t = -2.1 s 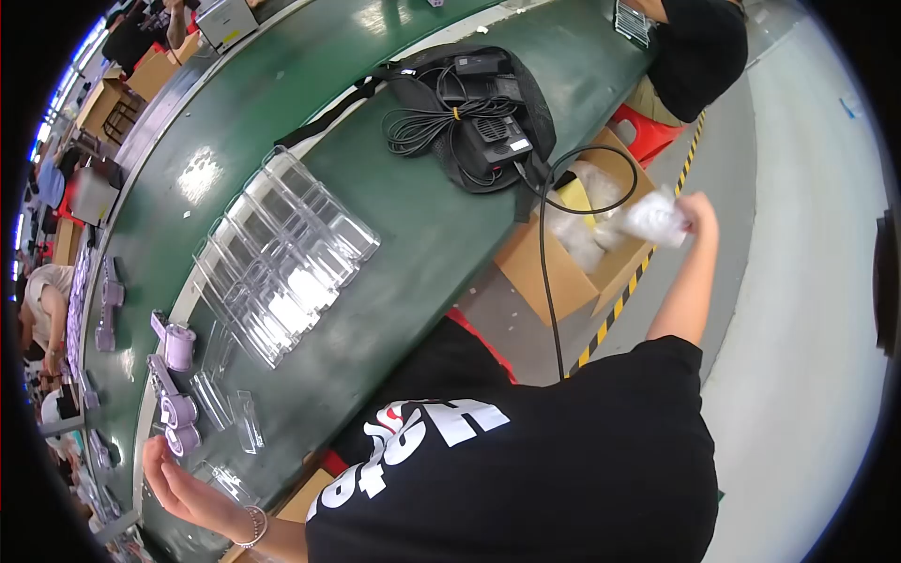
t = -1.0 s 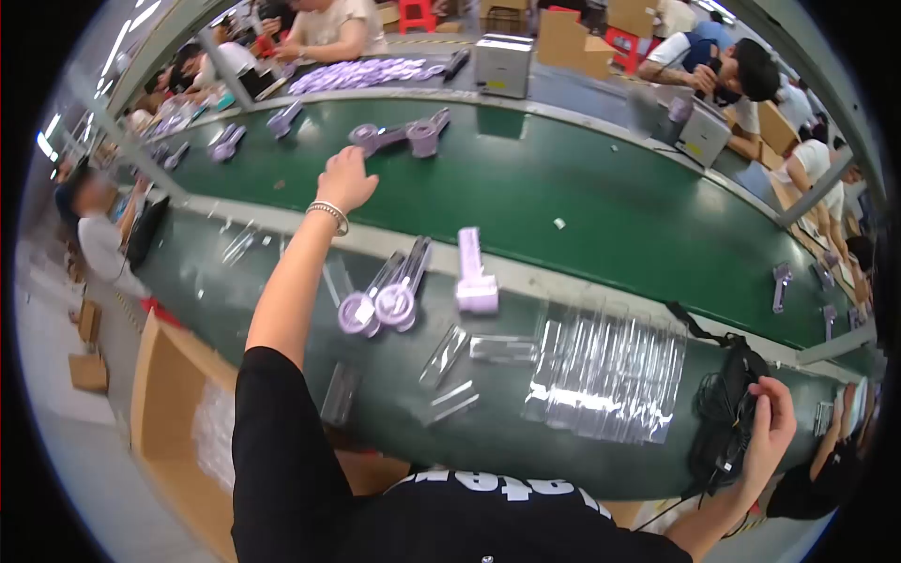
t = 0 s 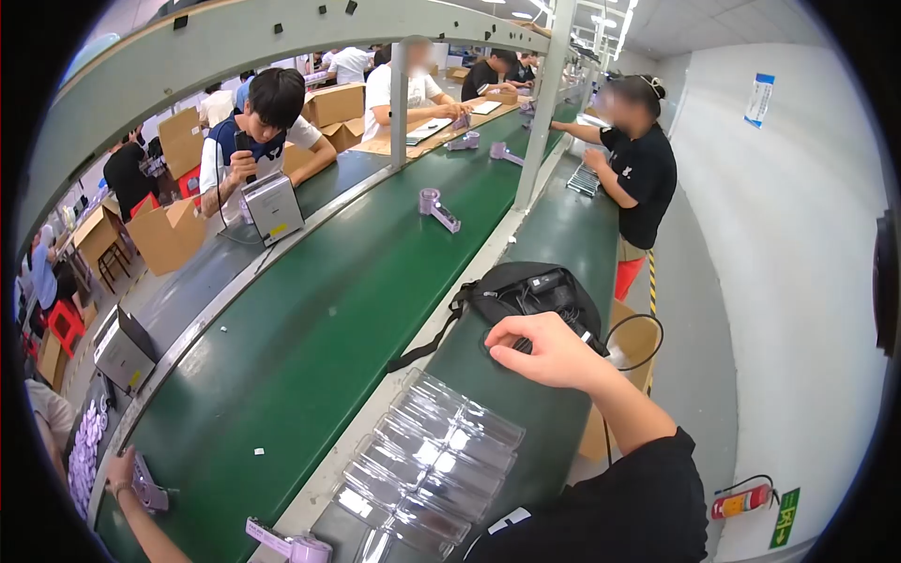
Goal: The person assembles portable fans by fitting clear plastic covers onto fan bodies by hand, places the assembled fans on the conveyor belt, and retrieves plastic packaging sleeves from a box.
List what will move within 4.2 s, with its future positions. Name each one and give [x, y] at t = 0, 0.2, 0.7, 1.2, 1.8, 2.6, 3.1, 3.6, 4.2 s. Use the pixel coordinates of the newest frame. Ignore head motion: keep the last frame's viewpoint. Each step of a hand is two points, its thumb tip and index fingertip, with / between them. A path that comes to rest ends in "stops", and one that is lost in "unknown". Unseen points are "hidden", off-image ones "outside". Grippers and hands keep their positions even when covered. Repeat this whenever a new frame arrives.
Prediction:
purple handheld fan: [149, 491] [152, 491] [161, 491] outside outside [438, 518] [420, 521] [398, 502] [266, 507]
purple handheld fan: [132, 467] [140, 476] [151, 456] outside outside hidden hidden hidden hidden
left hand: [137, 461]/[121, 451] [153, 467]/[136, 449] [158, 475]/[141, 445] outside outside unknown
right hand: [496, 353]/[495, 347] [500, 352]/[501, 345] [503, 361]/[498, 351] [409, 534]/[370, 507] outside [476, 486]/[420, 422] [460, 493]/[407, 427] [429, 505]/[391, 434] [310, 535]/[254, 465]

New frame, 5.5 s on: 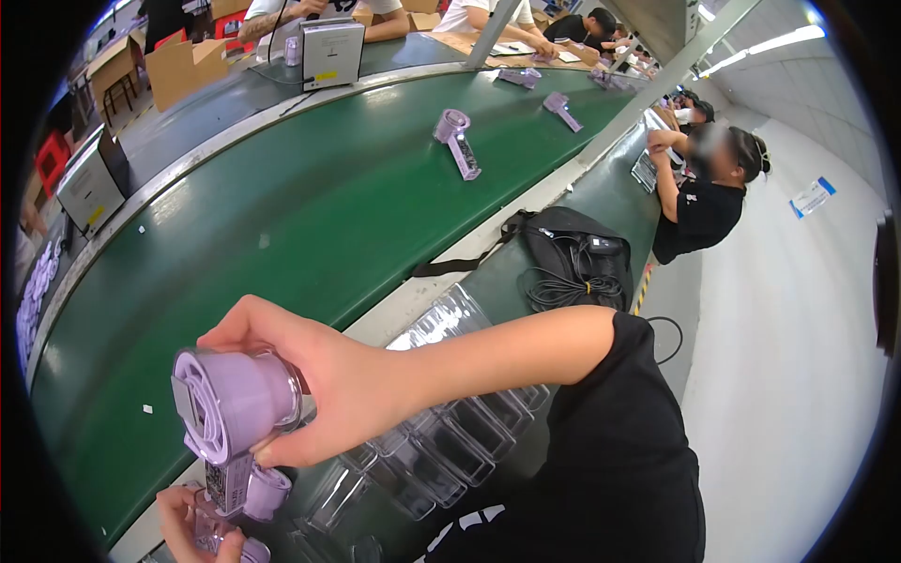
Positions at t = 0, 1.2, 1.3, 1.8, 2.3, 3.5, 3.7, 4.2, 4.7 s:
purple handheld fan: [234, 419] [366, 458] [364, 452] [351, 459] [349, 444] [122, 305] stops
purple handheld fan: [265, 491] [265, 491] [265, 491] [265, 491] [265, 491] [235, 492] [232, 491] [390, 486] [445, 525]
clear plastic cover: [211, 521] outside outside outside outside hidden hidden hidden hidden
clear plastic cover: [313, 555] [313, 555] [313, 555] [313, 555] [313, 555] [313, 555] [308, 554] outside outside
left hand: [232, 532]/[192, 493] outside outside outside outside outside outside outside outside
right hand: [273, 458]/[217, 354] outside outside outside [340, 556]/[339, 532] [278, 496]/[228, 507] [267, 519]/[193, 481] [412, 454]/[388, 454] [494, 481]/[439, 505]

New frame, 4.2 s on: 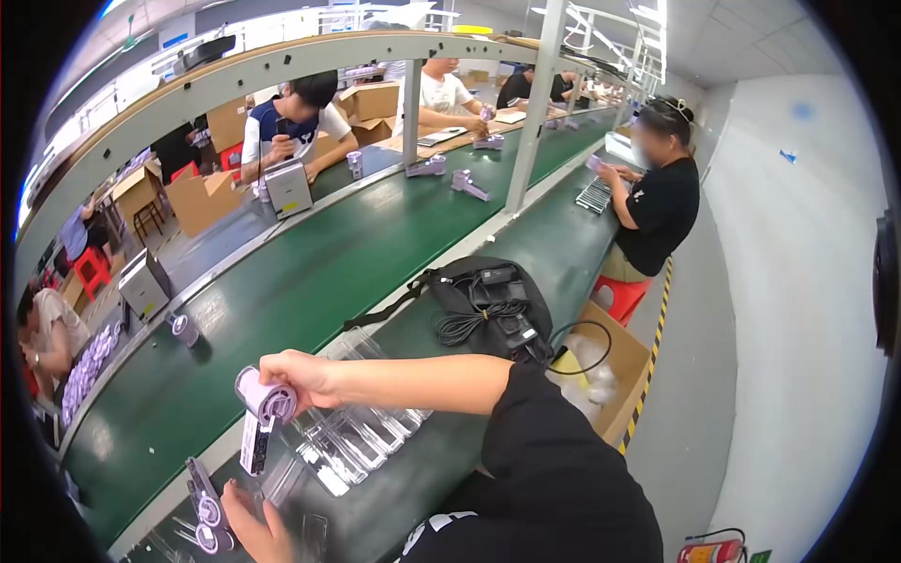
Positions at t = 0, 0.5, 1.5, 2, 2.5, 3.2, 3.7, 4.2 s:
purple handheld fan: [263, 408] [267, 417] [266, 436] [283, 490] [280, 492] [275, 485] [277, 498] [260, 509]
clear plastic cover: [251, 504] [258, 506] [272, 503] [288, 515] [286, 518] [281, 510] [266, 517] [234, 511]
left hand: [262, 505]/[229, 483] [271, 507]/[233, 492] [289, 512]/[257, 496] [310, 509]/[271, 500] [305, 512]/[286, 509] [306, 503]/[298, 507] [248, 527]/[239, 501] [237, 524]/[224, 518]
right hand: [259, 375]/[260, 385] [266, 372]/[260, 397] [258, 409]/[256, 418] [261, 472]/[220, 427] [280, 500]/[275, 473] [254, 477]/[260, 469] [273, 453]/[273, 462] [297, 514]/[268, 484]

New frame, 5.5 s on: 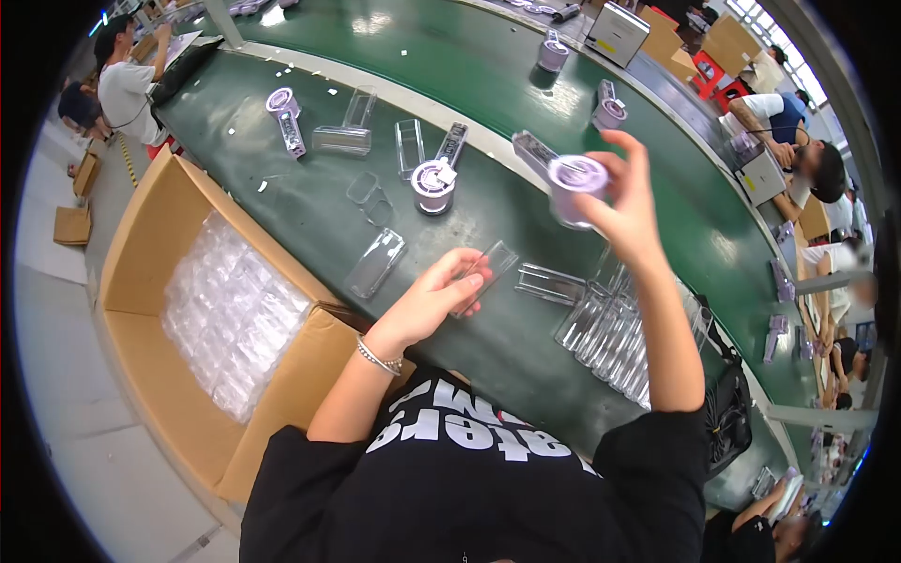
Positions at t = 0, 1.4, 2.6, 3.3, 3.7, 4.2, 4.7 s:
purple handheld fan: [286, 117] [286, 117] [282, 112] [725, 297] [717, 297] [693, 310] [611, 303]
purple handheld fan: [569, 182] [591, 297] [637, 93] stops
clear plastic cover: [483, 276] [567, 312] [625, 75] stops
clear plastic cover: [550, 283] [550, 283] [550, 283] [550, 283] [550, 283] [586, 301] [566, 314]
left hand: [479, 277]/[486, 263] [571, 325]/[568, 296] [287, 127]/[282, 145] [608, 309]/[637, 277] [551, 298]/[565, 254] [548, 306]/[559, 303] [585, 335]/[566, 307]
right hand: [578, 197]/[605, 135] [611, 269]/[591, 259] [664, 219]/[671, 185] [696, 302]/[699, 227] [702, 284]/[715, 258] [672, 330]/[685, 267] [597, 294]/[594, 268]

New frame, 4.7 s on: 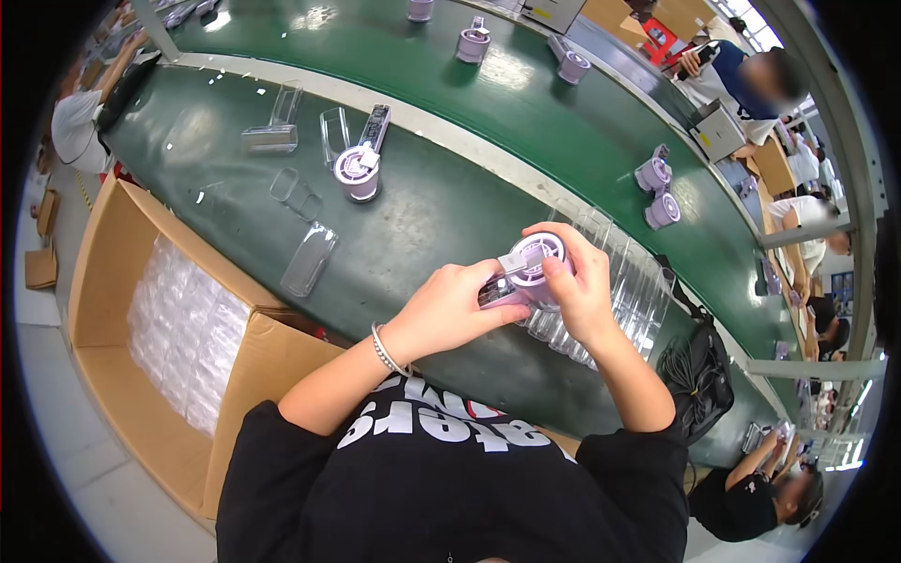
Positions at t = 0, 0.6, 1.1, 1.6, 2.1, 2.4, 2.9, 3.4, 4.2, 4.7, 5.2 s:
purple handheld fan: [525, 273] [488, 254] [590, 138] [604, 71] stops
purple handheld fan: [653, 170] [653, 170] [653, 170] [634, 143] [645, 139] [692, 168] [691, 254] [708, 243] [602, 292] [589, 271] [589, 267]
clear plastic cover: [497, 290] [466, 262] [590, 119] [597, 55] stops
clear plastic cover: hidden hidden hidden [592, 197] [610, 188] [581, 211] [554, 247] [502, 245] [523, 297] [531, 263] [540, 268]
left hand: [526, 310]/[505, 282] [502, 300]/[484, 296] [440, 208]/[422, 187] [537, 243]/[530, 204] [610, 213]/[604, 173] [565, 240]/[575, 188] [535, 273]/[550, 225] [476, 218]/[516, 183] [527, 226]/[551, 264] [556, 284]/[536, 275] [559, 284]/[539, 283]
right hand: [531, 265]/[529, 237] [526, 240]/[515, 213] [571, 146]/[595, 155] [620, 165]/[650, 146] [625, 139]/[662, 129] [711, 191]/[720, 139] [719, 279]/[700, 179] [742, 279]/[734, 185] [605, 251]/[581, 222] [593, 220]/[577, 225] [594, 207]/[577, 223]

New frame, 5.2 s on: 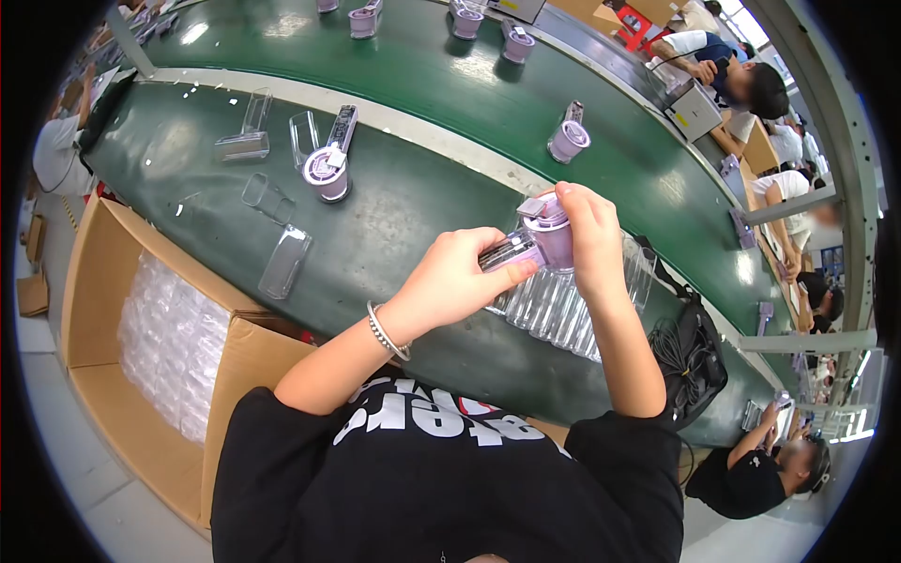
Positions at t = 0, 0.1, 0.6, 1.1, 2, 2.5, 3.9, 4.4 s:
purple handheld fan: [536, 238] [536, 239] [540, 250] [531, 268] [530, 264] [544, 275] [533, 275] [485, 197]
clear plastic cover: [505, 252] [505, 253] [501, 266] [503, 268] [494, 250] [485, 267] [502, 283] [438, 207]
left hand: [527, 268]/[509, 268] [528, 269]/[507, 268] [506, 225]/[517, 220] [397, 190]/[451, 207] [433, 232]/[450, 228] [410, 242]/[449, 239] [522, 316]/[489, 298] [334, 204]/[353, 191]
right hand: [557, 186]/[543, 205] [556, 192]/[545, 209] [586, 193]/[546, 203] [575, 209]/[523, 225] [628, 248]/[550, 219] [602, 284]/[563, 221] [548, 238]/[537, 234] [468, 205]/[501, 153]

